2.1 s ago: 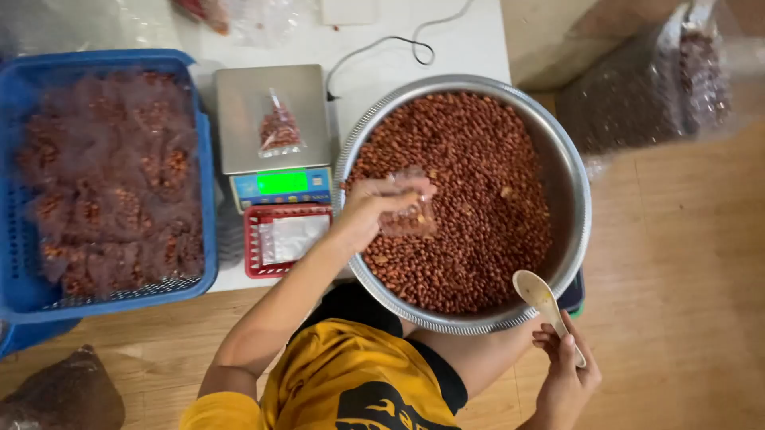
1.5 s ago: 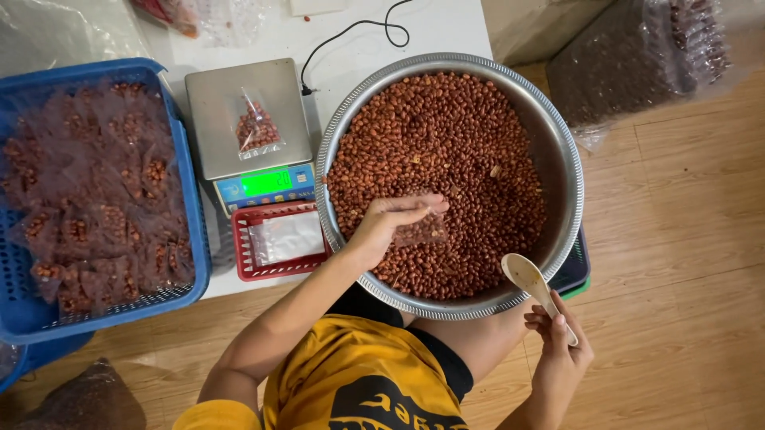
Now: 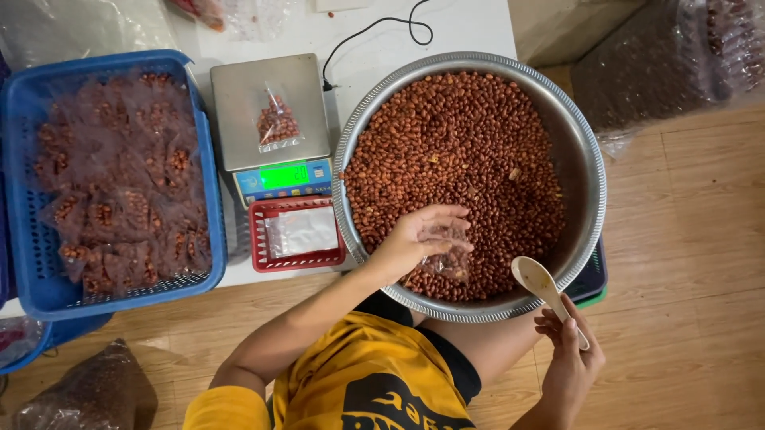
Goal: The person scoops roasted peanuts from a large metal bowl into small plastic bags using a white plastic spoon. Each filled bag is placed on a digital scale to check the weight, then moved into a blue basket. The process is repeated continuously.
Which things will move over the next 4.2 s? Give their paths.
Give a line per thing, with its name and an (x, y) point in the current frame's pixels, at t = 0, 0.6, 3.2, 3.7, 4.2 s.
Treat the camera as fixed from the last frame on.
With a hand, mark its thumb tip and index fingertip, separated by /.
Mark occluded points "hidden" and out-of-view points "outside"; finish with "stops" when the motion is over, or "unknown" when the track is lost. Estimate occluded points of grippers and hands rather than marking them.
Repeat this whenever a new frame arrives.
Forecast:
small clear bag of peanuts: (276, 121) (276, 121) (294, 127) (157, 98) (162, 116)
small clear bag of peanuts: (445, 251) (321, 159) (297, 133) (159, 100) (163, 118)
left hand: (454, 245)/(468, 216) (316, 131)/(321, 128) (278, 107)/(282, 104) (183, 62)/(183, 66) (206, 86)/(189, 70)

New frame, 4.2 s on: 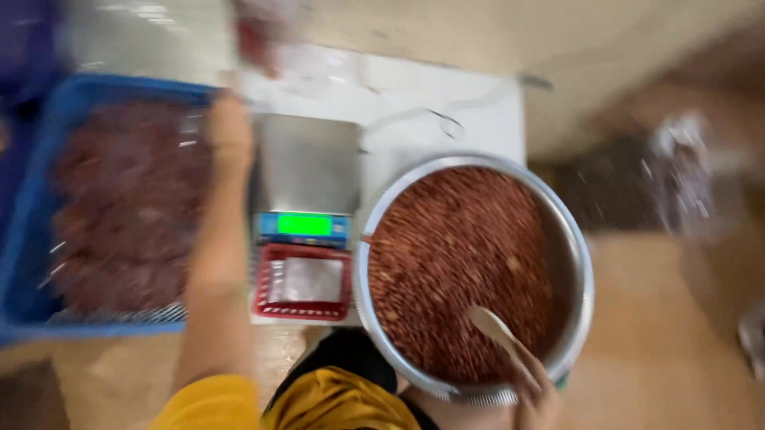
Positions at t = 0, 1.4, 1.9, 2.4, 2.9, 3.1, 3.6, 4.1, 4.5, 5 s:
white plastic spoon: hidden (473, 310) (479, 332) (514, 332) (445, 310) (453, 307) (453, 326) (489, 315) (457, 315) (459, 331)
small clear bag of peanuts: hidden (326, 255) (436, 310) (315, 189) (299, 181) (299, 181) (299, 181) (299, 181) (295, 163) (272, 156)
small clear bag of peanuts: hidden hidden hidden hidden hidden (307, 271) (396, 274) (369, 266) (317, 191) (320, 178)
left hand: (245, 113)/(234, 96) (350, 265)/(336, 261) (450, 332)/(466, 288) (320, 188)/(325, 188) (312, 299)/(316, 280) (311, 297)/(316, 291) (404, 309)/(394, 299) (369, 266)/(366, 230) (304, 174)/(314, 162) (311, 164)/(266, 131)

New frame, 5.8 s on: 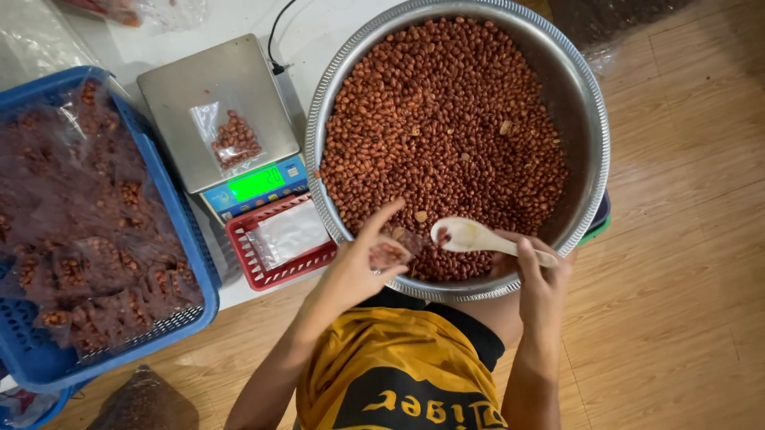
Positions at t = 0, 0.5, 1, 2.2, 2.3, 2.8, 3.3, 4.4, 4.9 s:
white plastic spoon: (484, 239) (490, 214) (460, 229) (478, 233) (478, 233) (478, 232) (463, 232) (444, 206) (453, 223)
small clear bag of peanuts: (392, 248) (350, 222) (234, 141) (236, 143) (236, 143) (236, 143) (229, 137) hidden hidden
small clear bag of peanuts: (229, 136) (229, 136) (181, 100) (435, 247) (438, 247) (428, 242) (214, 134) hidden hidden
left hand: (407, 271)/(401, 200) (328, 199)/(356, 191) (195, 104)/(171, 101) (445, 241)/(439, 186) (445, 238)/(441, 189) (407, 205)/(423, 197) (197, 111)/(197, 108) (316, 249)/(312, 225) (305, 240)/(301, 240)
right hand: (524, 240)/(500, 232) (518, 249)/(504, 214) (482, 232)/(469, 224) (501, 235)/(489, 225) (500, 235)/(487, 224) (502, 237)/(490, 225) (495, 236)/(478, 229) (455, 223)/(445, 214) (474, 224)/(456, 216)

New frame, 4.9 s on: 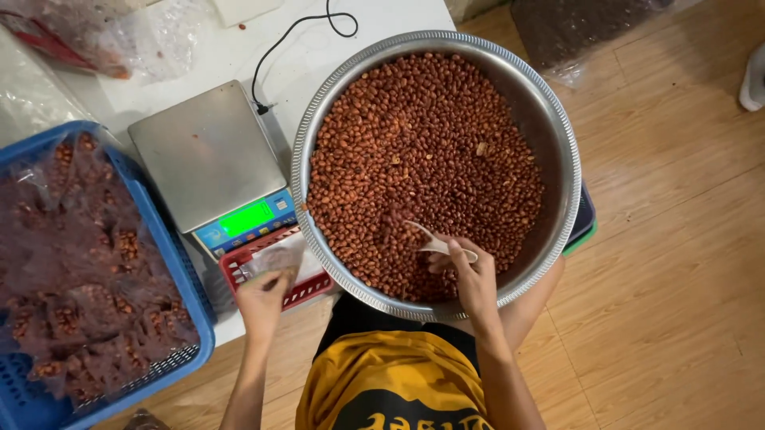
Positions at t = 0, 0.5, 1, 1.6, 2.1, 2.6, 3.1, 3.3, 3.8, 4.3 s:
white plastic spoon: (435, 242) (442, 255) (476, 234) (420, 247) (425, 251) (438, 265) (474, 228) (485, 223) (492, 210) (516, 219)
small clear bag of peanuts: (277, 258) (363, 226) (311, 218) (212, 182) (212, 182) (212, 182) (212, 182) (212, 182) (96, 159) (45, 176)
small clear bag of peanuts: hidden hidden hidden (280, 256) (264, 263) (365, 245) (257, 231) (246, 207) (209, 178) (209, 178)
left hand: (294, 270)/(291, 270) (391, 260)/(379, 256) (287, 216)/(287, 181) (307, 281)/(299, 256) (294, 265)/(288, 262) (407, 283)/(414, 243) (234, 220)/(250, 219) (224, 195)/(239, 188) (104, 148)/(89, 148) (84, 157)/(45, 148)
right hand: (455, 242)/(437, 235) (469, 253)/(447, 243) (500, 280)/(493, 243) (436, 246)/(419, 240) (461, 249)/(439, 242) (452, 275)/(436, 261) (497, 257)/(490, 233) (517, 248)/(508, 223) (533, 233)/(520, 210) (551, 240)/(541, 219)

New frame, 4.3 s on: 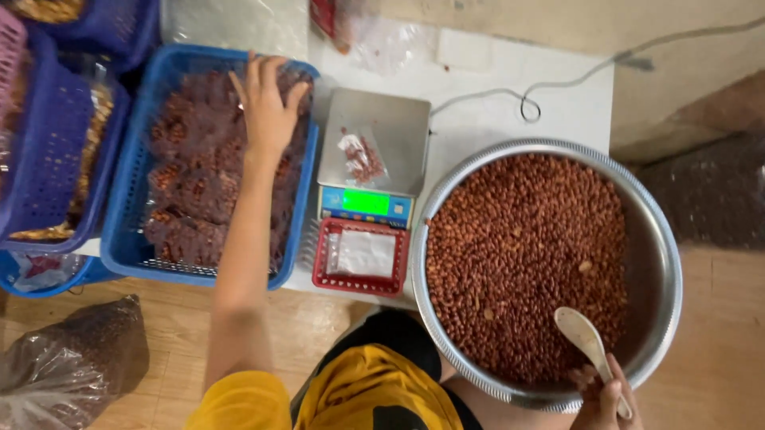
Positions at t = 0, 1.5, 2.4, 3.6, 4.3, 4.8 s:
white plastic spoon: (588, 344) (474, 295) (458, 108) (607, 315) (508, 314) (517, 321)
small clear bag of peanuts: (265, 86) (249, 85) (249, 85) (249, 85) hidden hidden
small clear bag of peanuts: (362, 158) (362, 158) (362, 158) (258, 92) (246, 80) (246, 80)
small clear bag of peanuts: hidden (456, 267) (348, 170) (378, 152) stops
small clear bag of peanuts: hidden hidden hidden hidden (359, 250) (464, 269)
left hand: (306, 91)/(289, 70) (448, 291)/(466, 246) (344, 155)/(350, 157) (321, 115)/(300, 93) (366, 274)/(373, 271) (476, 316)/(483, 294)
right hand: (617, 382)/(611, 359) (507, 326)/(492, 304) (477, 127)/(466, 104) (628, 337)/(627, 320) (539, 333)/(520, 317) (540, 336)/(526, 315)

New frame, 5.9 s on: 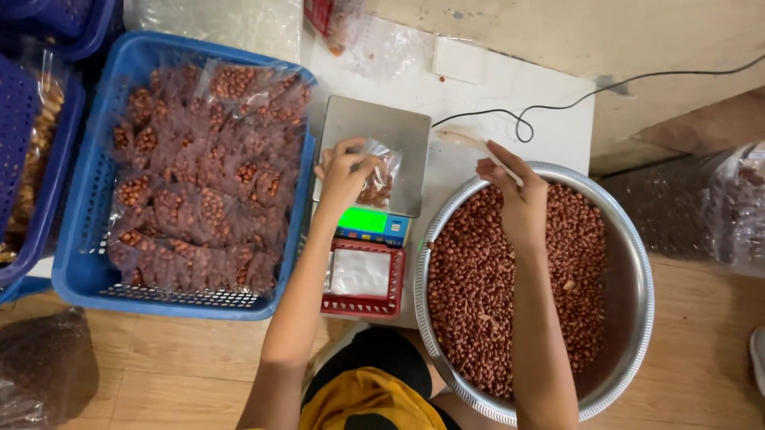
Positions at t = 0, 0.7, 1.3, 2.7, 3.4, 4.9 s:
white plastic spoon: (480, 149) (590, 290) (596, 368) (538, 198) (541, 305) (559, 318)
small clear bag of peanuts: (379, 177) (407, 166) (524, 346) (382, 169) (437, 201) (316, 109)
small clear bag of peanuts: (365, 171) (396, 170) (396, 170) (396, 170) (393, 163) hidden
left hand: (375, 158)/(373, 159) (403, 149)/(406, 148) (530, 336)/(545, 325) (388, 141)/(389, 147) (397, 158)/(347, 133) (306, 94)/(277, 80)
right hand: (499, 168)/(491, 146) (618, 322)/(611, 296) (624, 407)/(613, 378) (556, 217)/(549, 194) (568, 320)/(549, 306) (595, 351)/(582, 325)

